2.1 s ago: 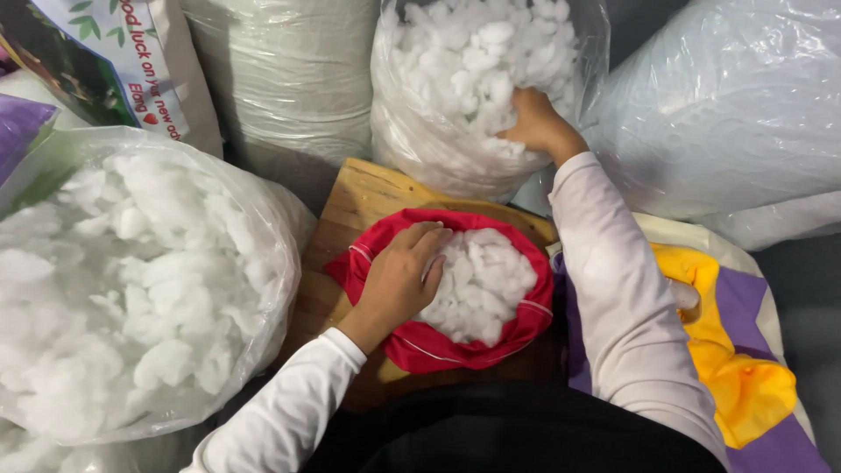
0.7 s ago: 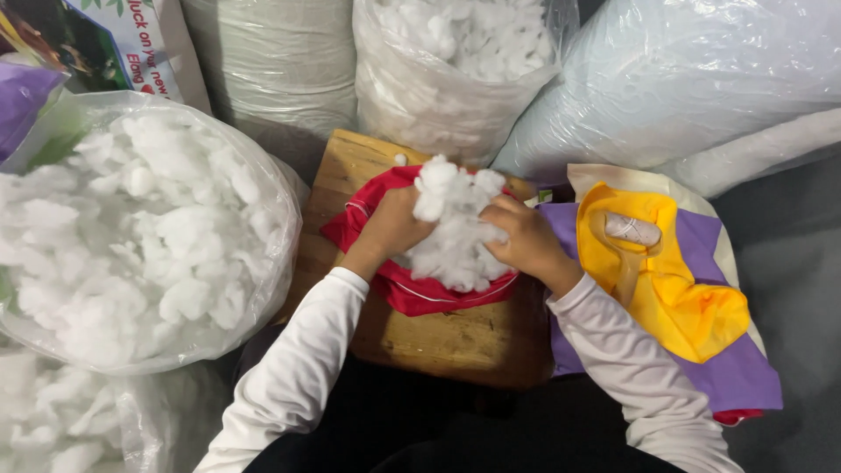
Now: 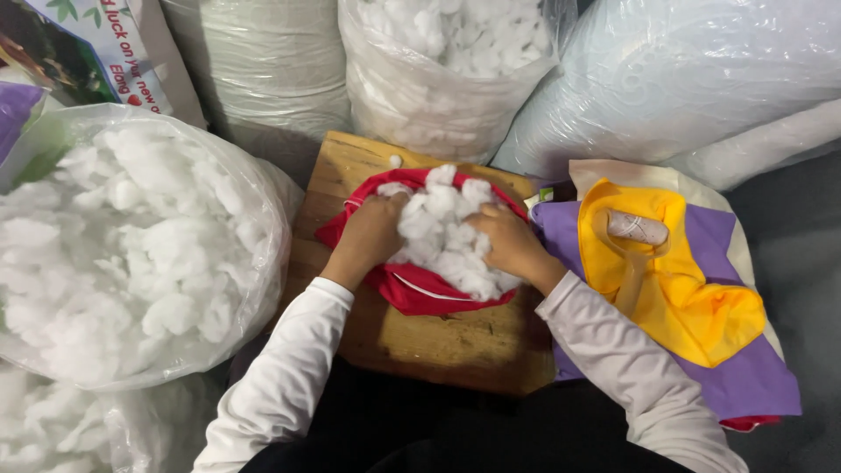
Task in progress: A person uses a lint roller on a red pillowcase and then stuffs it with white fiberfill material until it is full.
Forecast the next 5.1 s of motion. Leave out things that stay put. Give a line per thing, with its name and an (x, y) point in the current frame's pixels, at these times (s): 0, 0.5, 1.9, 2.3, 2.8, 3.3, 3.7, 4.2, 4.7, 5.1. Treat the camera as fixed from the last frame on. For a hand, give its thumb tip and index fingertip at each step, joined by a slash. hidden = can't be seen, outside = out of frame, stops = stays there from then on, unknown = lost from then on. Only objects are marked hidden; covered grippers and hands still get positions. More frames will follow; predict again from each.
red pillowcase: (427, 247) (423, 246) (424, 247) (426, 245) (426, 245) (434, 246) (441, 232) (441, 251) (457, 236) (470, 234)
left hand: (401, 239)/(407, 204) (444, 283)/(455, 215) (438, 251)/(441, 213) (413, 261)/(424, 236) (427, 247)/(429, 202) (366, 215)/(356, 221) (382, 201)/(384, 196) (411, 218)/(413, 204) (328, 193)/(354, 192) (305, 187)/(331, 165)
right hand: (479, 248)/(464, 225) (453, 277)/(450, 236) (473, 258)/(472, 221) (433, 278)/(434, 219) (467, 233)/(469, 212) (522, 247)/(511, 244) (529, 223)/(523, 224) (516, 228)/(503, 239) (603, 223)/(607, 206) (666, 241)/(632, 235)

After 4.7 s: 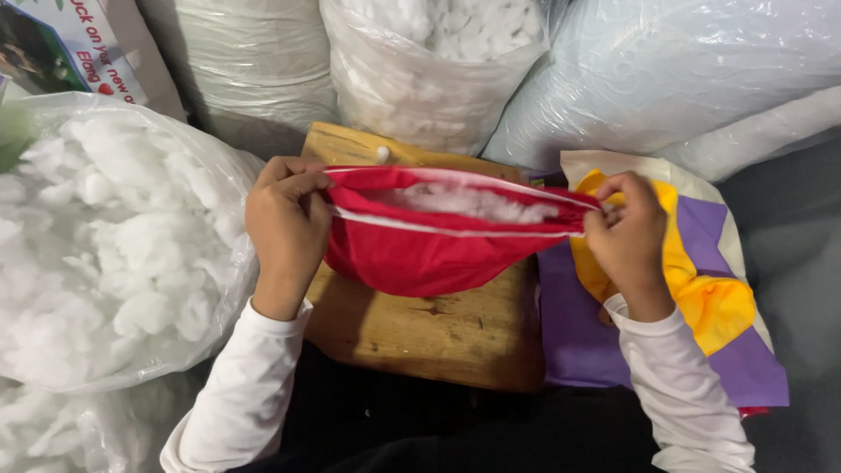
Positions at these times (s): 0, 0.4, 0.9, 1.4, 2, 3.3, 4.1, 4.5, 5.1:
red pillowcase: (444, 233) (455, 233) (467, 200) (431, 260) (415, 253) (424, 226) (414, 234) (415, 239) (411, 224)
left hand: (309, 190)/(336, 189) (276, 186)/(304, 162) (297, 121)/(263, 148) (393, 352)/(411, 301) (419, 315)/(417, 292) (415, 302)/(422, 268) (413, 310)/(402, 270) (410, 302)/(400, 262) (410, 305)/(404, 236)
right hand: (595, 217)/(599, 200) (659, 237)/(623, 232) (678, 161)/(666, 161) (475, 319)/(460, 289) (420, 248)/(428, 201) (419, 215)/(420, 191) (394, 209)/(400, 186) (329, 202)/(326, 168) (459, 215)/(461, 191)

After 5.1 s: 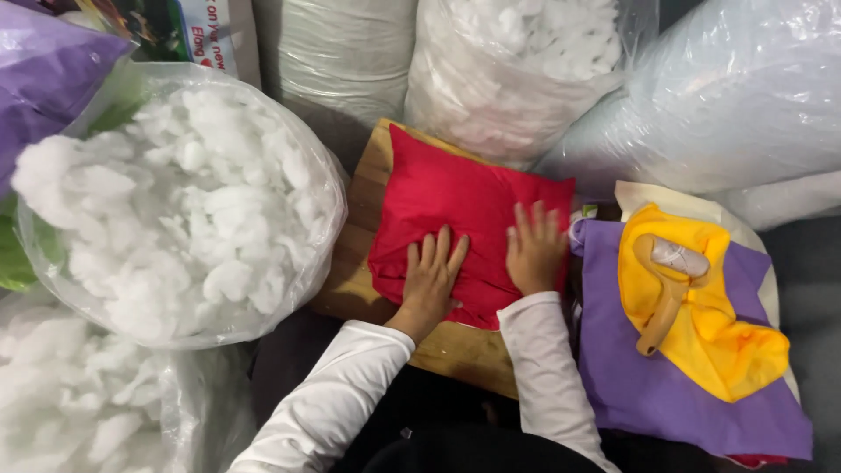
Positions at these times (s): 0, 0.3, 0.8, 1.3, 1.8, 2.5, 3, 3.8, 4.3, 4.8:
red pillowcase: (469, 226) (475, 226) (469, 231) (537, 199) (528, 249) (462, 246) (480, 238) (470, 236) (453, 242) (474, 262)
left hand: (457, 304)/(463, 237) (430, 293)/(411, 199) (405, 308)/(403, 273) (408, 197)/(421, 170) (576, 233)/(536, 151) (432, 271)/(420, 272) (439, 262)/(437, 286) (441, 263)/(439, 282) (493, 262)/(478, 240) (432, 201)/(416, 192)
right hand: (519, 224)/(524, 200) (502, 266)/(521, 234) (520, 335)/(523, 317) (707, 248)/(711, 243) (680, 204)/(675, 176) (489, 229)/(506, 192) (417, 211)/(419, 178) (523, 213)/(538, 189) (555, 204)/(574, 189) (550, 208)/(557, 205)

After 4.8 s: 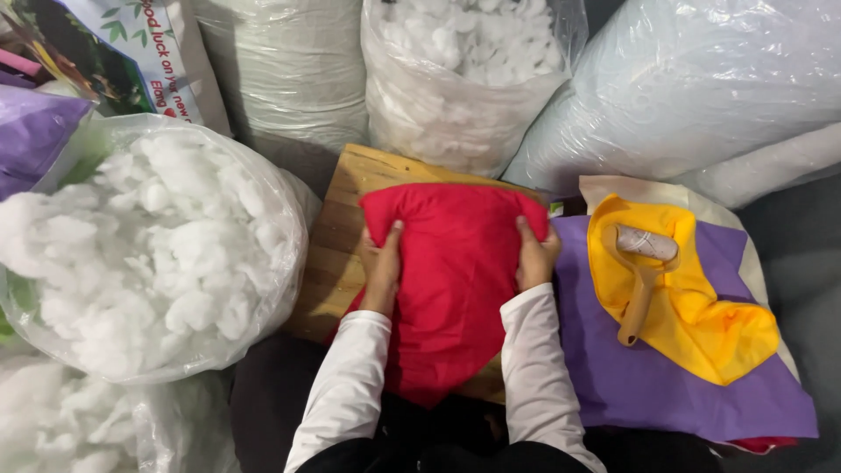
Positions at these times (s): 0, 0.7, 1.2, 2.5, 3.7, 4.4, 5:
red pillowcase: (449, 276) (450, 283) (455, 266) (492, 250) (509, 240) (503, 255) (488, 243)
left hand: (402, 221)/(387, 214) (452, 238)/(414, 217) (420, 229)/(365, 206) (394, 192)/(388, 165) (401, 213)/(421, 212) (387, 191)/(431, 210) (417, 223)/(372, 155)
right hand: (517, 216)/(524, 212) (483, 229)/(540, 178) (519, 223)/(577, 192) (618, 223)/(606, 221) (638, 216)/(623, 205) (636, 216)/(618, 211) (615, 206)/(603, 203)

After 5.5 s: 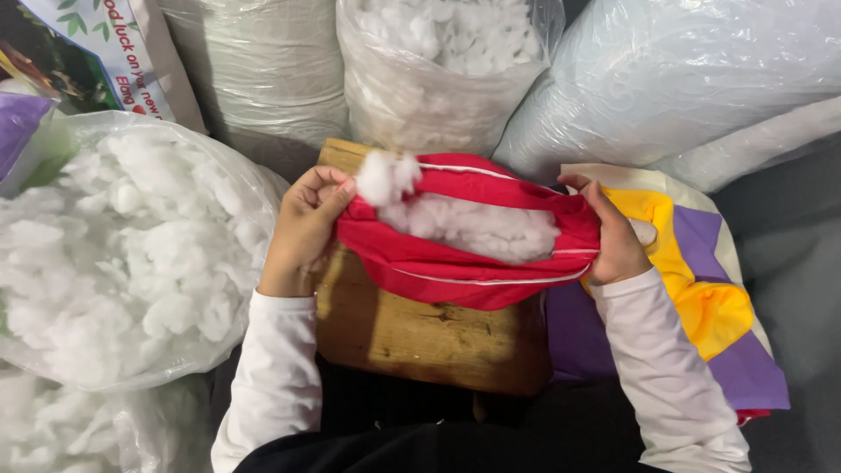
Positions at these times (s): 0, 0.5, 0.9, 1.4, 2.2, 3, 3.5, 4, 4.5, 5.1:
red pillowcase: (467, 236) (473, 251) (465, 254) (458, 277) (457, 273) (451, 249) (451, 253) (449, 229) (443, 250) (439, 232)
left hand: (354, 188)/(348, 181) (364, 221)/(375, 223) (403, 241)/(396, 209) (409, 267)/(446, 232) (425, 234)/(435, 206) (429, 262)/(436, 231) (447, 324)/(459, 303) (461, 270)/(463, 270) (421, 274)/(439, 236) (435, 263)/(440, 209)
right hand: (582, 192)/(560, 181) (551, 204)/(541, 201) (533, 216)/(529, 200) (461, 264)/(460, 261) (459, 297)/(451, 256) (502, 263)/(489, 230) (474, 275)/(469, 255) (469, 250)/(456, 215) (481, 286)/(466, 247) (475, 244)/(483, 206)

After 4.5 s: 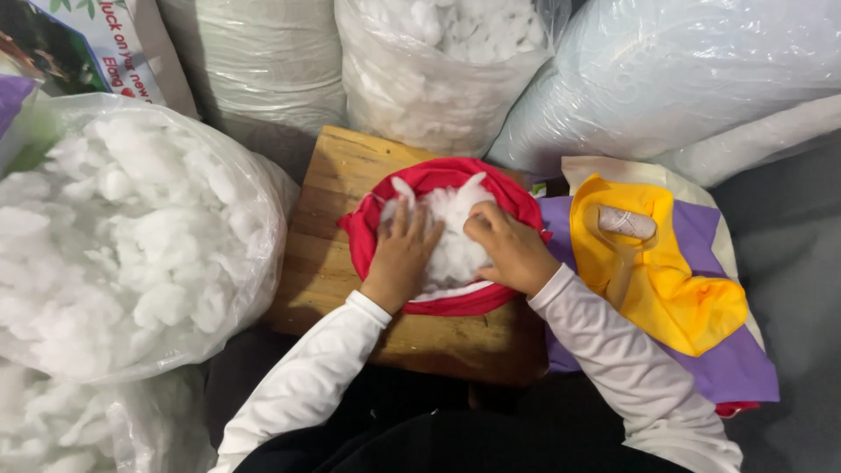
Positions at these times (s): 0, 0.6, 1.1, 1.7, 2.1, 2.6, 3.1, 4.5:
red pillowcase: (444, 239) (441, 221) (441, 221) (441, 221) (441, 221) (441, 221) (441, 221) (448, 222)
handful of white fiberfill: hidden hidden hidden hidden (433, 23) (513, 16) (476, 175) (445, 210)
left hand: (422, 263)/(440, 225) (437, 252)/(442, 197) (452, 252)/(452, 218) (449, 235)/(449, 208) (441, 198)/(439, 175) (450, 199)/(449, 164) (455, 197)/(414, 114) (407, 221)/(412, 194)
right hand: (481, 275)/(467, 236) (477, 234)/(486, 194) (479, 212)/(469, 196) (439, 32)/(440, 3) (425, 68)/(416, 52) (514, 36)/(515, 6) (497, 210)/(493, 183) (495, 209)/(493, 215)

